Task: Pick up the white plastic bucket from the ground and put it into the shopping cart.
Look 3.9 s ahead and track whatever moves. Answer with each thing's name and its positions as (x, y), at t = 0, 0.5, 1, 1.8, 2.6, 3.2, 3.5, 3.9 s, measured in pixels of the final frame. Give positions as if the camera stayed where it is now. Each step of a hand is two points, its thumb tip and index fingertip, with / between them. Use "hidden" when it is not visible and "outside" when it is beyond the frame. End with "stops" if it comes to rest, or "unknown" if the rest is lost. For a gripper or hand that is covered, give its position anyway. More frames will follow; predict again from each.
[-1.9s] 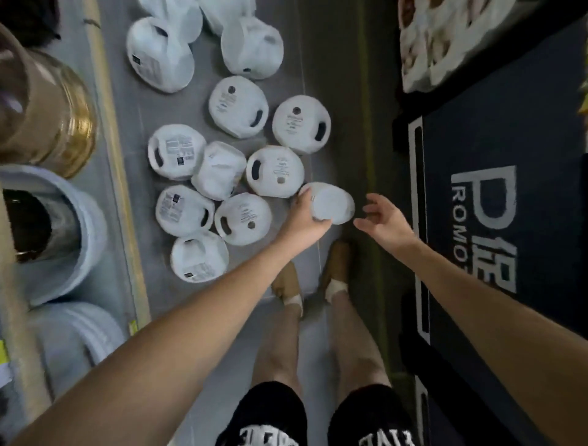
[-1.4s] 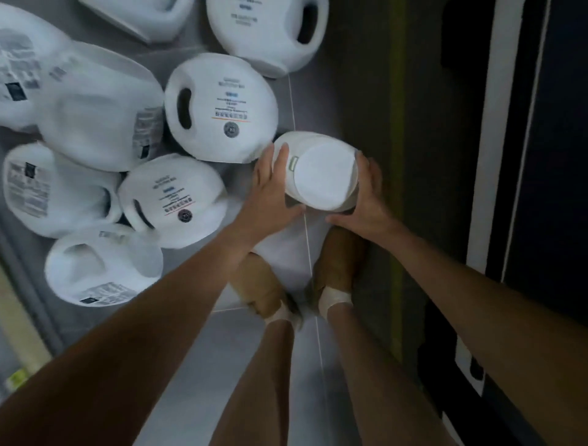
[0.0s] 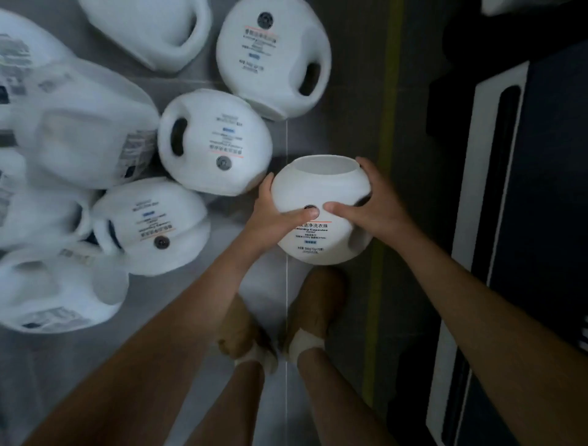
white plastic bucket with handle: (322, 209) (171, 375) hidden hidden hidden hidden hidden hidden
left hand: (321, 213)/(281, 175) (119, 413)/(75, 286) unknown
right hand: (325, 206)/(351, 158) (124, 404)/(205, 233) unknown

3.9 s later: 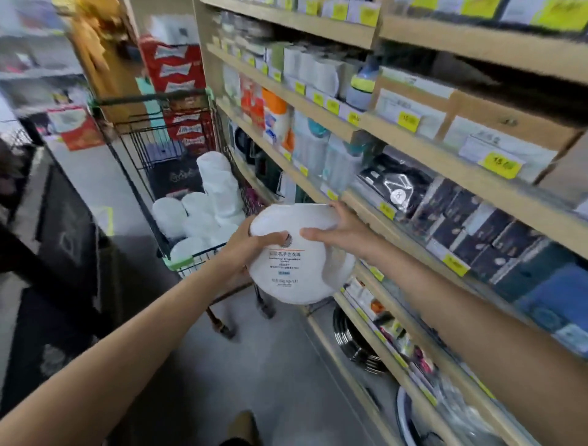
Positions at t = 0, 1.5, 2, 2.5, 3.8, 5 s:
white plastic bucket with handle: (300, 253) (221, 206) (228, 203) (217, 193) hidden hidden
left hand: (287, 237)/(285, 223) (214, 204)/(208, 202) (223, 198)/(217, 199) (240, 195)/(244, 185) outside unknown
right hand: (295, 231)/(320, 202) (219, 216)/(234, 195) (230, 215)/(244, 192) (243, 200)/(265, 189) outside unknown

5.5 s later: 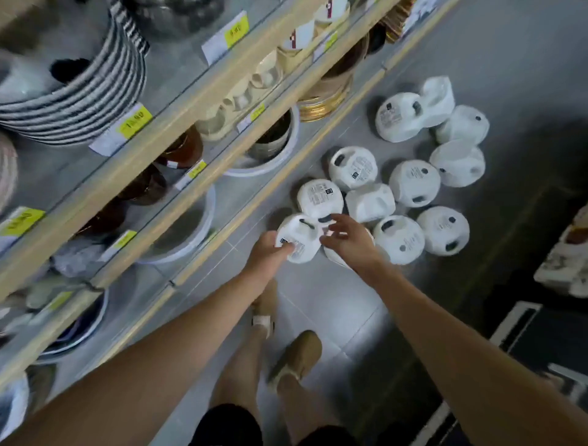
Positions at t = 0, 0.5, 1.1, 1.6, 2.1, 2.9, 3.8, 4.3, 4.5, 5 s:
white plastic bucket with handle: (300, 238) (297, 237) (295, 259) (294, 261) (285, 262) outside hidden hidden hidden hidden
left hand: (294, 245)/(289, 241) (295, 243)/(285, 240) (293, 251)/(279, 244) (288, 256)/(274, 244) (274, 259)/(254, 243) unknown
right hand: (320, 239)/(328, 219) (297, 232)/(307, 211) (293, 254)/(314, 239) (294, 256)/(308, 238) (282, 261)/(301, 228) outside unknown

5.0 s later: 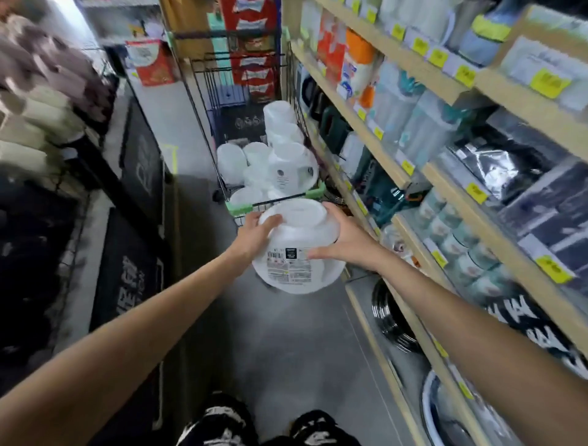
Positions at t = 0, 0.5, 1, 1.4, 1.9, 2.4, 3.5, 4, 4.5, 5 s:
white plastic bucket with handle: (300, 246) (226, 167) (229, 121) (240, 119) (255, 115) (256, 114) hidden hidden hidden hidden
left hand: (285, 212)/(268, 215) (213, 145)/(208, 148) (228, 104)/(224, 108) (240, 107)/(236, 108) (253, 114)/(260, 111) (253, 112)/(262, 107) (300, 64)/(328, 59) (334, 159)/(381, 155) outside unknown
right hand: (303, 255)/(314, 208) (224, 166)/(241, 140) (225, 123)/(247, 104) (237, 123)/(259, 110) (242, 116)/(266, 116) (246, 119)/(271, 113) (290, 86)/(307, 76) (325, 188)/(352, 189) outside unknown

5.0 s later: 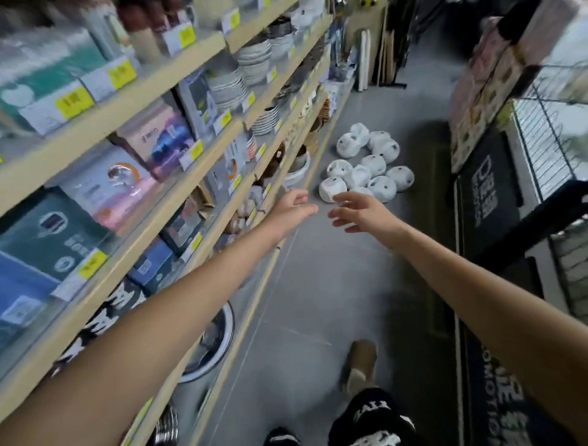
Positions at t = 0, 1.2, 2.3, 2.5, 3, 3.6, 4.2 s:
white plastic bucket with handle: (360, 195) (360, 195) (361, 196) (361, 201) (361, 195) (361, 152) (371, 139)
left hand: (316, 205)/(308, 190) (382, 104)/(379, 104) (361, 186)/(348, 189) (359, 193)/(345, 193) (360, 187)/(346, 188) (359, 144)/(342, 143) (376, 124)/(344, 134)
right hand: (333, 210)/(332, 200) (389, 105)/(388, 108) (363, 191)/(368, 189) (361, 196)/(366, 194) (363, 190)/(364, 187) (364, 144)/(365, 141) (376, 130)/(368, 123)

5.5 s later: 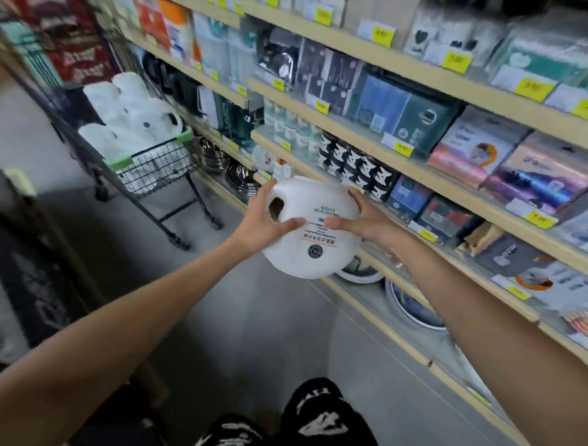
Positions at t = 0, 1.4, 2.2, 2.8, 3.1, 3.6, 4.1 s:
white plastic bucket with handle: (311, 228) (62, 107) (95, 103) (109, 103) (114, 107) (112, 108) (104, 99)
left hand: (308, 217)/(279, 181) (44, 87)/(38, 87) (90, 93)/(94, 96) (105, 96)/(108, 101) (106, 100)/(110, 105) (106, 104)/(116, 100) (105, 99)/(119, 89)
right hand: (325, 221)/(338, 188) (64, 100)/(86, 88) (87, 107)/(109, 89) (99, 113)/(122, 95) (109, 121)/(127, 102) (108, 120)/(130, 105) (115, 105)/(131, 103)

